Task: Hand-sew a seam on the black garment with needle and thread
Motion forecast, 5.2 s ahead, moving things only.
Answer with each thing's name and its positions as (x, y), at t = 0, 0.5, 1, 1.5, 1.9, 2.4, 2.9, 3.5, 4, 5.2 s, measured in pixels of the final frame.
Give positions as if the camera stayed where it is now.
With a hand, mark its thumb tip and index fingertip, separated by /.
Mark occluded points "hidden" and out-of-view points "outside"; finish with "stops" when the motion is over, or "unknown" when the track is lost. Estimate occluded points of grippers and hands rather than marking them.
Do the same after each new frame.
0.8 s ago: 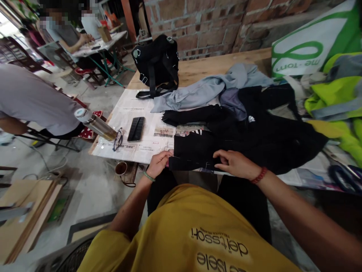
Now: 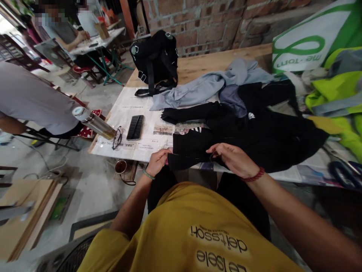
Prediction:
sewing needle with thread: (210, 155) hidden hidden hidden hidden hidden hidden hidden hidden (205, 182)
left hand: (166, 155)/(171, 154) (166, 155)/(170, 155) (166, 155)/(170, 155) (168, 159)/(174, 158) (142, 153)/(147, 151) (81, 192)/(79, 191) (198, 207)/(199, 206) (212, 199)/(208, 199) (198, 187)/(198, 187) (204, 185)/(206, 173)
right hand: (216, 147)/(211, 152) (314, 136)/(308, 139) (193, 163)/(196, 159) (202, 164)/(203, 164) (212, 162)/(213, 161) (210, 163)/(214, 165) (215, 188)/(211, 186) (208, 183)/(197, 181) (204, 187)/(198, 185) (208, 185)/(204, 187)

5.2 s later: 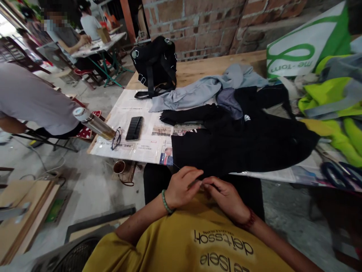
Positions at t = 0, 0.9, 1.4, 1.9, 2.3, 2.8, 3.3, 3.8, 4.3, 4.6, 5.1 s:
black garment with white-striped cuffs: (239, 138) (239, 138) (239, 138) (239, 138) (238, 137) (241, 148) (249, 136) (250, 135) (251, 137) (250, 142) (258, 117)
sewing needle with thread: (201, 181) (274, 157) (256, 145) (245, 138) (239, 135) hidden hidden hidden hidden hidden hidden
left hand: (201, 183)/(202, 172) (207, 173)/(206, 160) (216, 185)/(220, 190) (170, 142)/(171, 145) (176, 140)/(177, 139) (176, 174)/(180, 177) (183, 192)/(185, 196) (200, 140)/(204, 142) (210, 140)/(213, 142) (199, 131)/(203, 132) (170, 116)/(178, 116)
right hand: (205, 184)/(200, 186) (262, 167)/(260, 163) unknown

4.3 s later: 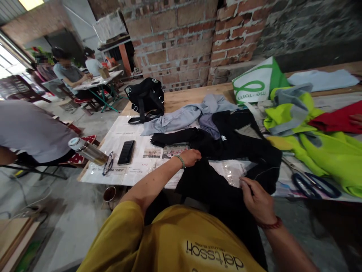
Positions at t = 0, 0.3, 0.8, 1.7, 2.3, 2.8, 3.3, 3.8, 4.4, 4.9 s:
black garment with white-striped cuffs: (229, 155) (227, 161) (222, 142) (220, 162) (219, 160) (218, 162) (220, 162) (217, 154) (216, 154) (213, 156)
sewing needle with thread: hidden hidden hidden hidden hidden hidden hidden hidden (239, 191) (207, 174)
left hand: (195, 159)/(198, 161) (184, 152)/(187, 153) (153, 144)/(160, 143) (174, 178)/(175, 179) (171, 166)/(173, 167) (172, 169)/(172, 171) (167, 163)/(169, 164) (149, 145)/(151, 145) (147, 176)/(150, 175) (145, 183)/(148, 182)
right hand: (242, 184)/(239, 178) (259, 160)/(254, 154) (261, 134)/(257, 127) (250, 187)/(247, 181) (241, 187)/(237, 180) (244, 187)/(240, 182) (254, 175)/(251, 169) (250, 149)/(245, 143) (243, 199)/(239, 191) (216, 179)/(209, 176)

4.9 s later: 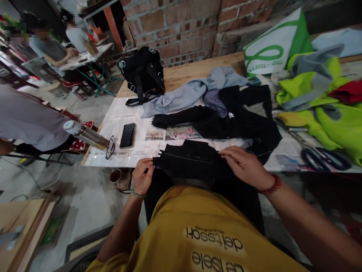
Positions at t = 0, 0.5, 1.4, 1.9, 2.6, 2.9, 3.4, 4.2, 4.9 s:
black garment with white-striped cuffs: (223, 134) (221, 133) (219, 102) (215, 130) (214, 132) (216, 130) (214, 117) (219, 131) (220, 131)
sewing needle with thread: (217, 152) (227, 171) (236, 150) (242, 137) (222, 149) (238, 131) (244, 136) (254, 143) (254, 143)
left hand: (151, 164)/(154, 164) (152, 167)/(155, 166) (137, 94)/(140, 94) (147, 156)/(150, 156) (142, 154)/(141, 152) (143, 149)/(143, 148) (144, 135)/(147, 137) (158, 165)/(159, 164) (217, 166)/(213, 157)
right hand: (226, 156)/(218, 155) (230, 182)/(229, 183) (268, 100)/(264, 104) (235, 150)/(231, 146) (224, 162)/(220, 157) (239, 141)/(237, 141) (267, 128)/(265, 129) (251, 155)/(251, 154) (251, 154)/(251, 154)

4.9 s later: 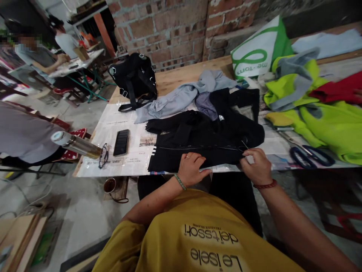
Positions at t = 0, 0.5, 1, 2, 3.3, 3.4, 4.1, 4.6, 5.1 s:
sewing needle with thread: (245, 145) (248, 150) (232, 153) (205, 158) stops
left hand: (211, 170)/(206, 161) (205, 162)/(205, 163) (201, 157)/(200, 157) (200, 156)/(201, 155) (200, 156)/(202, 155) (200, 156)/(202, 155) (200, 155)/(201, 155) (200, 156)/(202, 156) (198, 159)/(202, 152)
right hand: (243, 156)/(243, 155) (257, 160)/(255, 151) (258, 208)/(252, 203) (207, 161)/(205, 160) (208, 162)/(204, 160) (208, 162)/(204, 160) stops

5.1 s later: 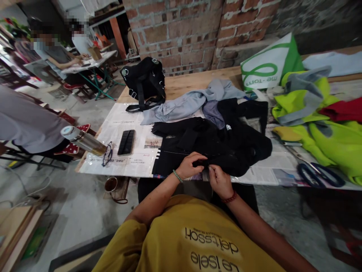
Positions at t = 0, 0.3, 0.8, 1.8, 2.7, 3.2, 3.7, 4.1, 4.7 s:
sewing needle with thread: (208, 165) (207, 165) (209, 165) (208, 165) (209, 165) (209, 164) (209, 163) (208, 164) (220, 153)
left hand: (203, 166)/(208, 160) (204, 162)/(206, 162) (204, 166)/(205, 165) (204, 165)/(206, 163) (204, 165)/(206, 163) (203, 166)/(205, 165) (204, 165)/(205, 164) (202, 160)/(205, 159) (202, 167)/(204, 167)
right hand: (210, 169)/(207, 168) (210, 169)/(206, 167) (211, 168)/(208, 167) (211, 168)/(208, 167) (211, 168)/(208, 167) (211, 167)/(208, 167) (210, 167)/(207, 167) (211, 169)/(208, 168) (221, 156)/(220, 158)

